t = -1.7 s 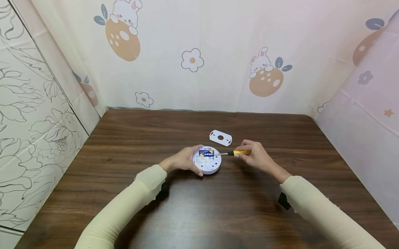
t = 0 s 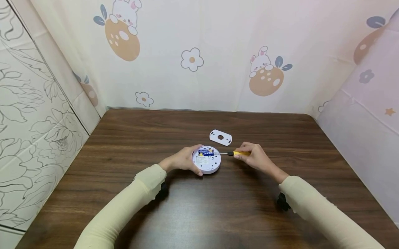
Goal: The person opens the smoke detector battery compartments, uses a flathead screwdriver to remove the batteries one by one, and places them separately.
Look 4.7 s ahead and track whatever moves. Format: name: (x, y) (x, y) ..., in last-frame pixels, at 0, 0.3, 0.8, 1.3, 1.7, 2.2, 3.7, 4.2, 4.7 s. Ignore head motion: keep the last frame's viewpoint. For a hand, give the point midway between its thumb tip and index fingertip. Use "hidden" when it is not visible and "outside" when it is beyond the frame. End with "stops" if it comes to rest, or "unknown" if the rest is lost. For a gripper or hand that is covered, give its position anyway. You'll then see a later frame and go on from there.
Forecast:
blue and yellow battery: (206, 151) (206, 151) (206, 151) (206, 151) (206, 151) (206, 151) (212, 152) (214, 157) (212, 161)

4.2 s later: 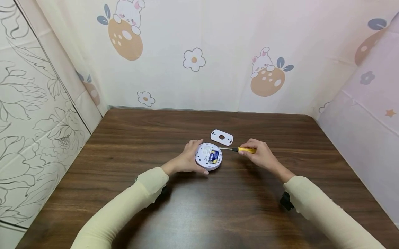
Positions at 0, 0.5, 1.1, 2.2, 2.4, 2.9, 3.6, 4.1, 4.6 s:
yellow-handled screwdriver: (238, 149) (239, 150) (238, 152) (228, 152) (224, 154) (226, 151) (232, 151) (235, 154) (237, 156)
right hand: (246, 152) (247, 152) (246, 155) (239, 152) (235, 151) (237, 150) (241, 152) (244, 154) (245, 157)

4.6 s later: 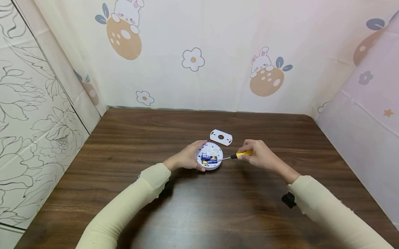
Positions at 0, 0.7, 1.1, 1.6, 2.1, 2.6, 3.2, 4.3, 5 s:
yellow-handled screwdriver: (236, 156) (237, 158) (237, 158) (237, 158) (237, 158) (238, 158) (239, 156) (245, 148) (253, 146)
right hand: (244, 157) (245, 159) (245, 160) (245, 160) (245, 160) (246, 159) (246, 158) (254, 150) (263, 148)

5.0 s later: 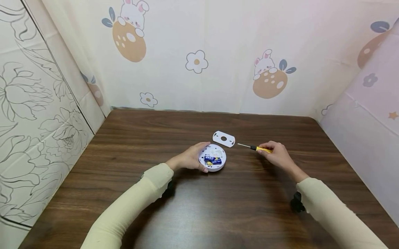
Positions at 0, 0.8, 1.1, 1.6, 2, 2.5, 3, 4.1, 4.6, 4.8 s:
right hand: (266, 150) (271, 151) (272, 151) (272, 152) (272, 153) (272, 153) (272, 152) (274, 152) (270, 147) (266, 146)

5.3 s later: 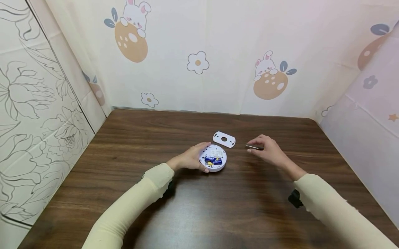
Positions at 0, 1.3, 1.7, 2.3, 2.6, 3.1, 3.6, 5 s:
blue and yellow battery: (214, 163) (214, 163) (214, 163) (215, 163) (215, 163) (215, 163) (215, 163) (224, 151)
right hand: (255, 148) (233, 155) (228, 157) (225, 162) (225, 163) (225, 163) (225, 162) (236, 152)

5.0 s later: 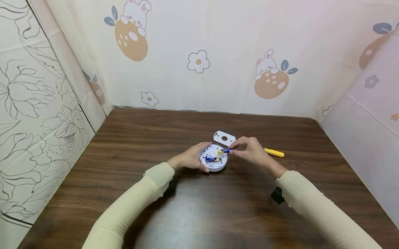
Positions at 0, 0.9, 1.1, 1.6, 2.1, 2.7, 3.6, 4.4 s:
blue and yellow battery: (224, 151) (238, 136) (242, 133) (248, 130) (255, 129) (257, 131) (258, 134) (257, 134)
right hand: (237, 151) (250, 137) (253, 135) (260, 132) (266, 130) (269, 132) (269, 135) (269, 137)

